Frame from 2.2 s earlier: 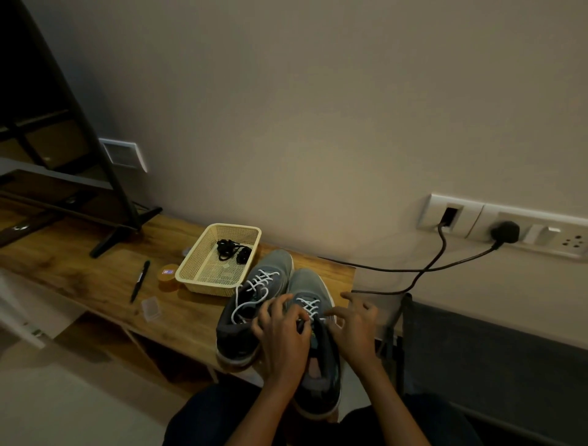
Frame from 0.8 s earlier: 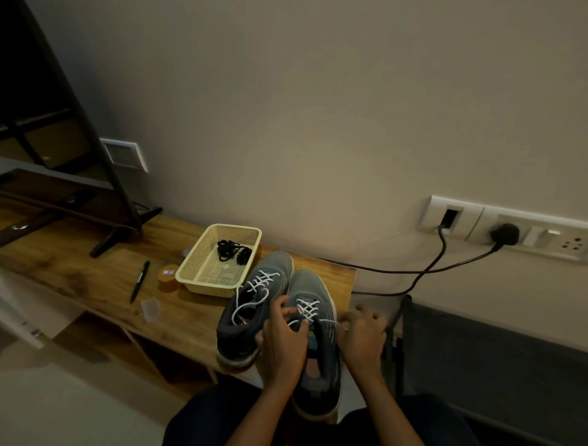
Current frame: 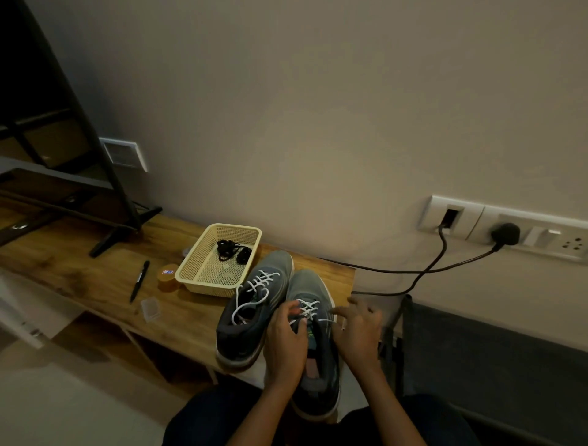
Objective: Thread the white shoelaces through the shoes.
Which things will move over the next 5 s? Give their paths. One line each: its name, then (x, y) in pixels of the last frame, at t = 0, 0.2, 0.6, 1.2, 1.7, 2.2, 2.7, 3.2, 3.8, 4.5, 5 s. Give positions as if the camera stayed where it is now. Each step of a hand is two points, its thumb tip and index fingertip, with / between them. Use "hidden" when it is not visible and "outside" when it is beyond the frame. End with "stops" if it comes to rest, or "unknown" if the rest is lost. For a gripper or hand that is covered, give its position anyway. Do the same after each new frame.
left hand: (304, 318)/(303, 302) (305, 319)/(306, 304) (303, 318)/(306, 307) (273, 305)/(282, 303) (302, 325)/(301, 321) (289, 320)/(290, 330) (285, 324)/(289, 330) (287, 321)/(291, 325) (288, 320)/(293, 320) (291, 323)/(295, 323) (274, 299)/(279, 304)
right hand: (332, 321)/(331, 312) (326, 319)/(326, 318) (342, 321)/(343, 320) (370, 317)/(367, 316) (349, 302)/(347, 269) (332, 296)/(320, 294) (303, 326)/(309, 328) (294, 324)/(299, 323) (296, 320)/(297, 317) (304, 332)/(316, 300) (322, 343)/(333, 341)

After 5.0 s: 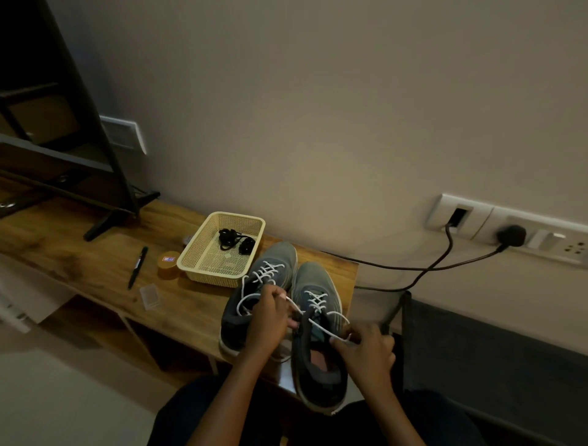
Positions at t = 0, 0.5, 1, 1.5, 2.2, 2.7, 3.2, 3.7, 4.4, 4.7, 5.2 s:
white shoelace: (317, 306) (316, 305) (314, 306) (315, 306) (315, 306) (314, 306) (315, 306) (325, 322) (319, 304) stops
left hand: (281, 291)/(287, 295) (298, 311)/(301, 312) (277, 289)/(275, 287) (301, 310)/(301, 309) (296, 295)/(302, 295) (295, 305)/(292, 312) (295, 304)/(290, 314) (298, 265)/(305, 287) (320, 330)/(319, 324) (319, 329)/(321, 327) (322, 325)/(323, 325)
right hand: (330, 336)/(341, 334) (326, 318)/(333, 311) (327, 319)/(336, 317) (326, 318)/(335, 312) (323, 320)/(334, 323) (327, 323)/(334, 327) (325, 322)/(335, 326) (325, 323)/(326, 316) (329, 322)/(329, 324) stops

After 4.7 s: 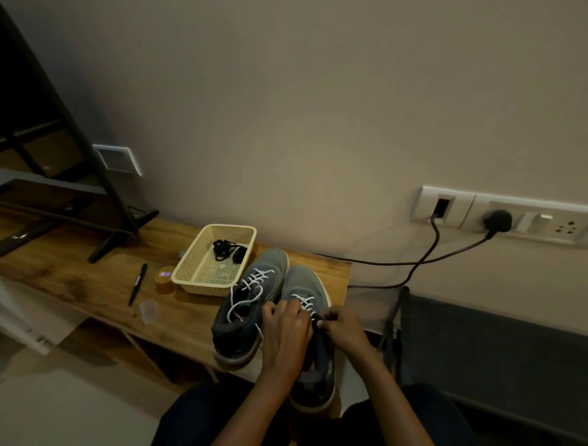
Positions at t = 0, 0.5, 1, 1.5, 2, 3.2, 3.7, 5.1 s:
left hand: (307, 331)/(307, 329) (310, 326)/(310, 327) (312, 327)/(312, 327) (313, 324)/(312, 328) (312, 321)/(311, 326) (308, 336)/(293, 311) (304, 337)/(292, 326) (299, 323)/(293, 322)
right hand: (318, 323)/(318, 324) (314, 321)/(314, 322) (324, 323)/(314, 321) (323, 316)/(319, 320) (318, 313)/(319, 321) (325, 318)/(323, 313) (327, 326)/(323, 315) (328, 320)/(330, 331)

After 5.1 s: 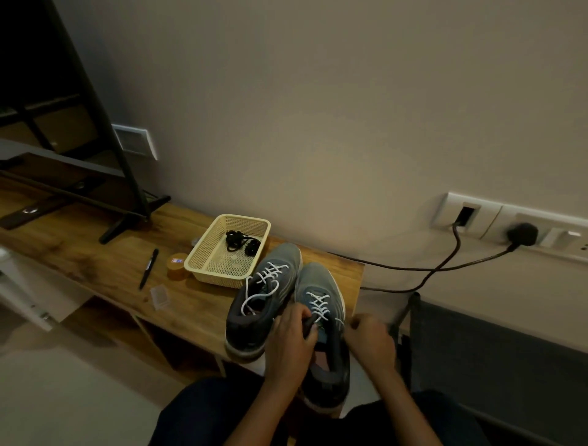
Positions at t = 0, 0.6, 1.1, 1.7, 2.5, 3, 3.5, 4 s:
left hand: (315, 321)/(310, 320) (302, 300)/(310, 298) (313, 311)/(313, 312) (316, 307)/(319, 306) (315, 299)/(320, 295) (307, 290)/(308, 294) (314, 325)/(303, 284) (306, 311)/(302, 276)
right hand: (344, 321)/(344, 331) (321, 309)/(320, 311) (326, 304)/(327, 311) (323, 310)/(318, 309) (324, 304)/(321, 305) (330, 300)/(328, 303) (319, 340)/(324, 316) (335, 314)/(339, 305)

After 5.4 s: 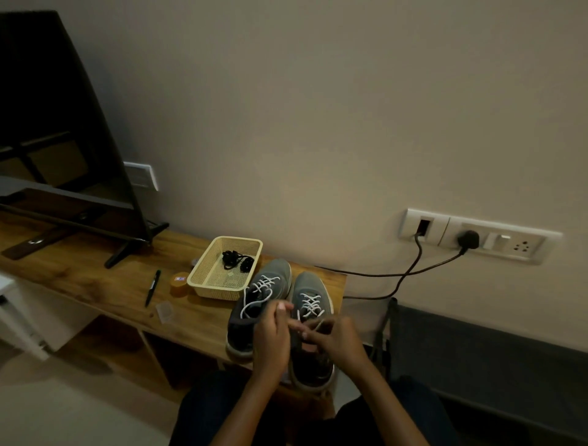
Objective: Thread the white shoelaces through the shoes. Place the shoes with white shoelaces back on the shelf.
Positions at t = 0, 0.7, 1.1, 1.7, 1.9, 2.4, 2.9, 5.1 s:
grey sneaker (right shoe of the pair): (312, 332) (309, 330) (309, 331) (308, 330) (307, 330) (308, 329) (307, 329) outside
grey sneaker (left shoe of the pair): (257, 305) (257, 305) (257, 305) (257, 305) (257, 305) (257, 305) (259, 302) (538, 116)
white shoelace: (311, 308) (308, 307) (309, 311) (311, 310) (312, 311) (315, 314) (495, 346) (495, 346)
left hand: (282, 304)/(295, 306) (292, 332)/(305, 322) (296, 325)/(293, 301) (299, 325)/(296, 315) (301, 328)/(304, 325) (301, 334)/(301, 337) (258, 325)/(258, 303) (525, 236)/(508, 201)
right hand: (302, 333)/(298, 327) (309, 334)/(310, 332) (338, 334)/(327, 332) (299, 344)/(299, 349) (308, 333)/(303, 345) (314, 337)/(304, 343) (331, 337)/(325, 331) outside

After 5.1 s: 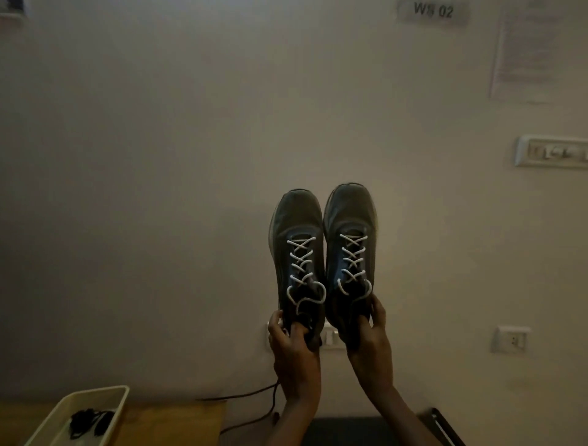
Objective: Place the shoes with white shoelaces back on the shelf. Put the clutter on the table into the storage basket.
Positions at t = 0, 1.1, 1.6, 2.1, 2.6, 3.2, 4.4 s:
grey sneaker (right shoe of the pair): (350, 262) outside outside (338, 445) (338, 445) (338, 445) hidden
grey sneaker (left shoe of the pair): (299, 267) (314, 442) outside outside hidden hidden hidden
cream plastic storage basket: (81, 421) (81, 421) (81, 421) (81, 421) (75, 437) outside outside
left hand: (307, 341)/(294, 319) outside outside (169, 414)/(172, 407) outside outside outside
right hand: (339, 339)/(346, 309) outside outside (197, 434)/(195, 438) outside outside outside

